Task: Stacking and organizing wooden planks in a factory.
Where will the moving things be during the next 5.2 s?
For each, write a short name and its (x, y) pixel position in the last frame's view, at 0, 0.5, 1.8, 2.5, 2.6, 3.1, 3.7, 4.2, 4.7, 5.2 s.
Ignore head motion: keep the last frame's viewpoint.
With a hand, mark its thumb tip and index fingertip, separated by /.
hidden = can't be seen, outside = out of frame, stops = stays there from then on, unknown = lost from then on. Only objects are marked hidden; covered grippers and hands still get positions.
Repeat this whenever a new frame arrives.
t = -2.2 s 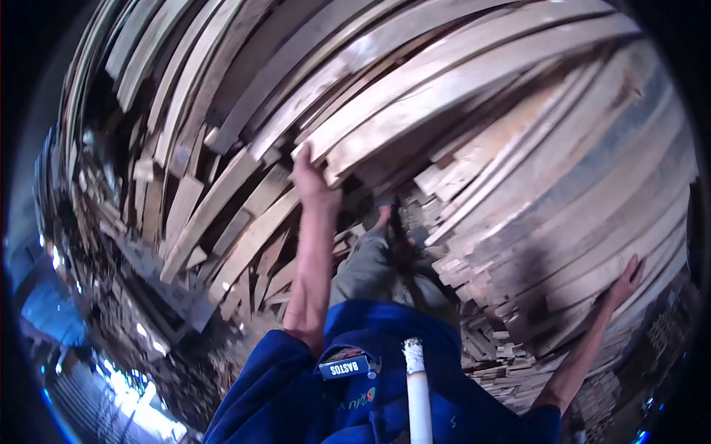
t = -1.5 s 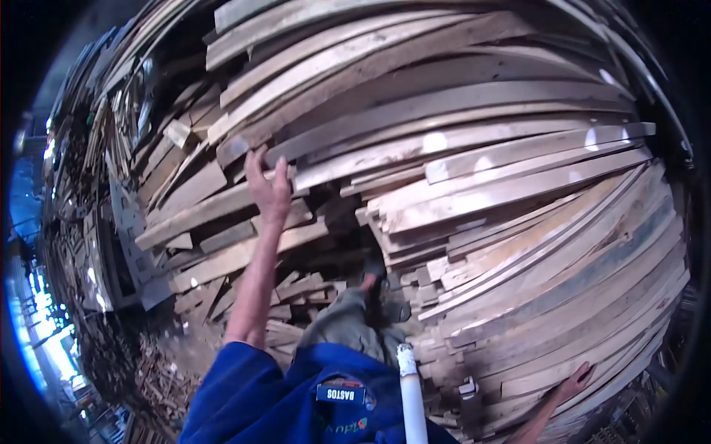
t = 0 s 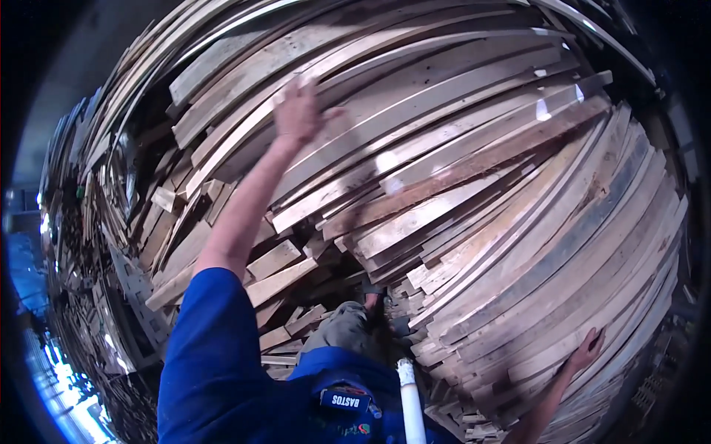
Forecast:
reddish-brown wooden plank: (467, 172) (467, 172) (467, 172) (467, 172) (467, 172) (467, 172) (467, 172) (467, 172) (467, 166) (499, 180)
wide pale wooden board: (405, 91) (405, 91) (405, 91) (449, 100) (447, 96) (428, 112) (467, 166) outside hidden hidden
left hand: (345, 113)/(321, 76) (316, 110)/(290, 83) (327, 121)/(308, 103) (335, 176)/(331, 136) (326, 173)/(328, 138) (319, 193)/(319, 198) (346, 279)/(345, 284) outside (379, 196)/(366, 182) (414, 259)/(398, 227)

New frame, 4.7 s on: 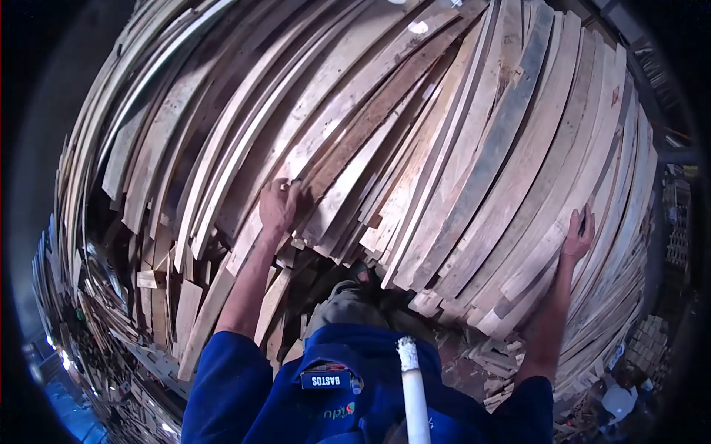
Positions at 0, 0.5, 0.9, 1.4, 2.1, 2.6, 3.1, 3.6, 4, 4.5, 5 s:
reddish-brown wooden plank: (370, 120) (402, 116) (418, 115) (418, 115) (418, 115) (418, 115) hidden hidden hidden hidden hidden
narrow grey-beige wooden plank: hidden hidden hidden (346, 124) (356, 147) (355, 150) (427, 125) stops
pair of pale wooden planks: (317, 117) (317, 117) (317, 117) (317, 117) (317, 117) (317, 117) (317, 117) (307, 136) (316, 115) (362, 196) (407, 219)
left hand: (298, 188)/(284, 181) (349, 227)/(324, 206) (319, 179)/(293, 165) (264, 228)/(250, 222) (284, 259)/(266, 252) (267, 266)/(265, 266) (331, 179)/(320, 174) (231, 248)/(234, 245) (230, 258)/(238, 254) (280, 350)/(293, 337) (398, 372)/(353, 316)
right hand: (576, 212)/(587, 204) (574, 214)/(587, 207) (575, 213)/(587, 205) (576, 212)/(586, 206) (579, 209)/(588, 203) (580, 209)/(588, 204) (582, 209)/(591, 203) (584, 216)/(593, 211) (576, 216)/(589, 208) (434, 250)/(407, 220) (395, 241)/(374, 237)

